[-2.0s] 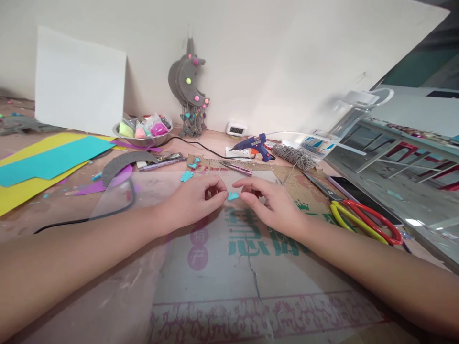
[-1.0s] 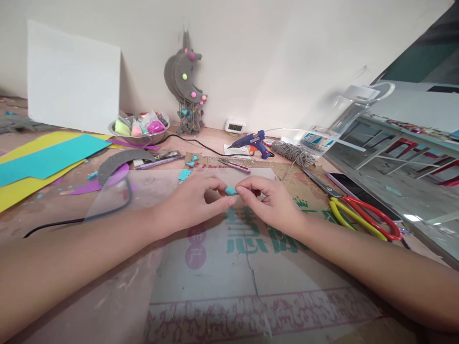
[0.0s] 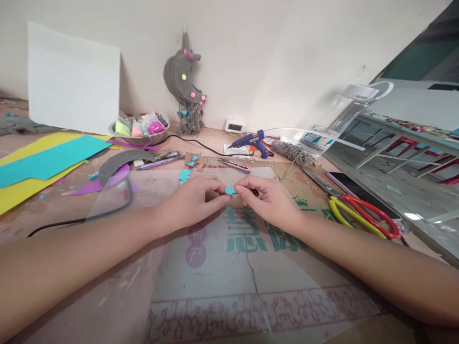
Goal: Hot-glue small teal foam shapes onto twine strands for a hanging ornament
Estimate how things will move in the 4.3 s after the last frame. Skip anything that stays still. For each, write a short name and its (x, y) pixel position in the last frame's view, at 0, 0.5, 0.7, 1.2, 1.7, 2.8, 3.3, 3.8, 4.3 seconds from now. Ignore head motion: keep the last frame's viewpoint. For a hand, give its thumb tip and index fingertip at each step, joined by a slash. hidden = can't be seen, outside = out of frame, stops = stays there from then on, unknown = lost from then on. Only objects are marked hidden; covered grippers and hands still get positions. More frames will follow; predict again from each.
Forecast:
small teal foam shape: (229, 190) (231, 192) (230, 191) (227, 182) (230, 188) (231, 188) (229, 184) (229, 183) (225, 179)
left hand: (229, 197)/(226, 204) (228, 191)/(225, 197) (224, 190)/(222, 198) (223, 179)/(217, 193) (224, 185)/(218, 198) (224, 189)/(218, 201) (224, 184)/(217, 197) (225, 183)/(217, 197) (222, 177)/(217, 192)
right hand: (238, 187)/(238, 198) (236, 189)/(235, 198) (244, 183)/(239, 179) (235, 192)/(227, 190) (234, 190)/(239, 203) (234, 188)/(239, 204) (244, 175)/(234, 192) (234, 187)/(234, 198) (230, 196)/(229, 203)

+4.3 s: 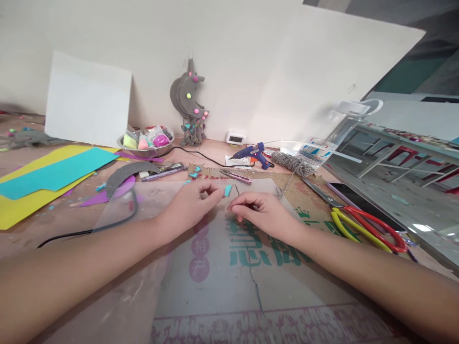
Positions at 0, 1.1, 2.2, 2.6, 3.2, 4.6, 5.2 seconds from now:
small teal foam shape: (227, 191) (232, 199) (229, 191) (233, 198) stops
left hand: (224, 190)/(219, 204) (229, 195)/(221, 209) (227, 188)/(221, 202) (228, 198)/(222, 209) stops
right hand: (232, 208)/(231, 214) (237, 200)/(236, 202) (238, 202)/(238, 215) (235, 203)/(236, 209) (234, 203)/(235, 209) (235, 201)/(240, 210) (237, 198)/(238, 207)

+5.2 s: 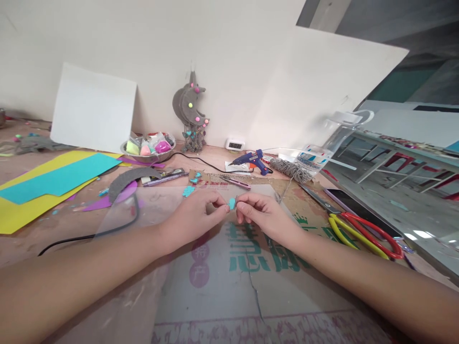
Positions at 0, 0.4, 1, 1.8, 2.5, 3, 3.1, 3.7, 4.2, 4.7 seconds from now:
small teal foam shape: (232, 204) (232, 205) (228, 202) (226, 200) (227, 201) (224, 196) stops
grey twine strand: (250, 273) (249, 273) (250, 273) (247, 261) (248, 258) (246, 256) (247, 257) (249, 265) stops
blue hot glue gun: (252, 159) (252, 159) (252, 159) (252, 159) (247, 161) (258, 146) (267, 153) (274, 201) (270, 207) (270, 207)
left hand: (226, 206)/(222, 218) (226, 205)/(223, 218) (227, 206)/(222, 214) (225, 204)/(217, 212) (226, 205)/(222, 212) (224, 199)/(219, 208) stops
right hand: (236, 203)/(237, 213) (234, 205)/(236, 211) (239, 199)/(243, 207) (259, 184)/(258, 185) (244, 167)/(247, 167) (251, 149)/(250, 160) (259, 155)/(255, 168) (262, 210)/(259, 212) (258, 216)/(265, 218) (257, 217)/(267, 218)

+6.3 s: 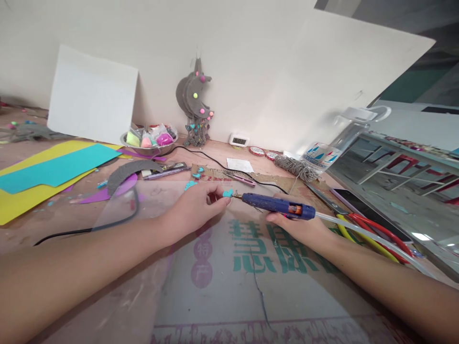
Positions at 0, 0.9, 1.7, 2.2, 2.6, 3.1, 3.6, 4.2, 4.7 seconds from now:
small teal foam shape: (227, 193) (227, 195) (230, 194) (231, 194) (231, 195) (230, 195) (230, 194) (232, 196) (234, 205)
grey twine strand: (254, 267) (254, 266) (253, 263) (252, 255) (255, 256) (253, 257) (254, 258) (254, 267) (255, 274)
blue hot glue gun: (278, 205) (278, 204) (294, 137) (252, 152) (249, 147) (250, 151) stops
left hand: (229, 199)/(221, 207) (230, 199)/(222, 207) (232, 199)/(223, 206) (232, 198)/(222, 207) (232, 199)/(223, 208) (233, 199)/(223, 207) (232, 198)/(222, 208) (232, 201)/(224, 211) (231, 210)/(222, 219)
right hand: (263, 213)/(276, 217) (263, 211)/(274, 214) (284, 144)/(277, 160) (248, 156)/(249, 161) (244, 149)/(247, 156) (248, 156)/(249, 157) (257, 160)/(260, 161) (247, 200)/(248, 183) (245, 200)/(242, 202)

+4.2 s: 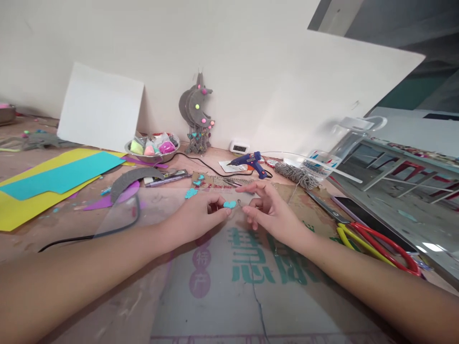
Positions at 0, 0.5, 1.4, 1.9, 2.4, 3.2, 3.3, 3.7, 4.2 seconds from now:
small teal foam shape: (230, 204) (232, 213) (232, 207) (233, 209) (235, 212) (234, 210) (235, 211) (236, 212) (228, 197)
left hand: (230, 209)/(223, 219) (230, 218)/(220, 227) (235, 212)/(223, 221) (235, 215)/(226, 223) (233, 217)/(227, 225) (236, 215)/(226, 225) (236, 217)/(227, 225) (231, 211)/(228, 219) (227, 197)/(222, 205)
right hand: (245, 208)/(246, 192) (244, 209)/(241, 210) (252, 204)/(253, 211) (246, 207)/(245, 218) (243, 209)/(245, 221) (239, 214)/(242, 221) (240, 214)/(243, 221) (239, 215)/(240, 220) (244, 208)/(242, 205)

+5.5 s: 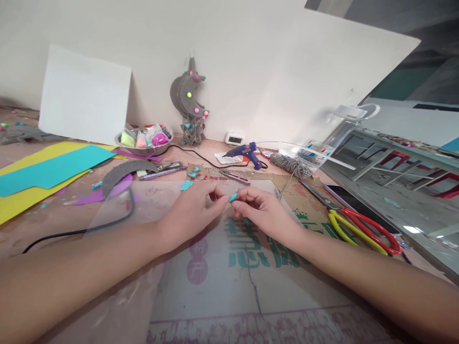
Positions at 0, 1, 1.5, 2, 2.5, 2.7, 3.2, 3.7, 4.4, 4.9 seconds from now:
left hand: (228, 197)/(223, 206) (227, 198)/(223, 207) (227, 199)/(224, 208) (227, 198)/(222, 206) (223, 188)/(220, 196) (224, 188)/(219, 196) (224, 190)/(219, 197) (225, 191)/(220, 200) (226, 194)/(221, 203) (227, 201)/(223, 208)
right hand: (233, 203)/(235, 207) (232, 203)/(234, 208) (233, 203)/(236, 212) (232, 209)/(234, 213) (237, 205)/(233, 200) (239, 205)/(234, 206) (238, 207)/(233, 208) (237, 201)/(235, 211) (233, 205)/(230, 210) (244, 194)/(243, 197)

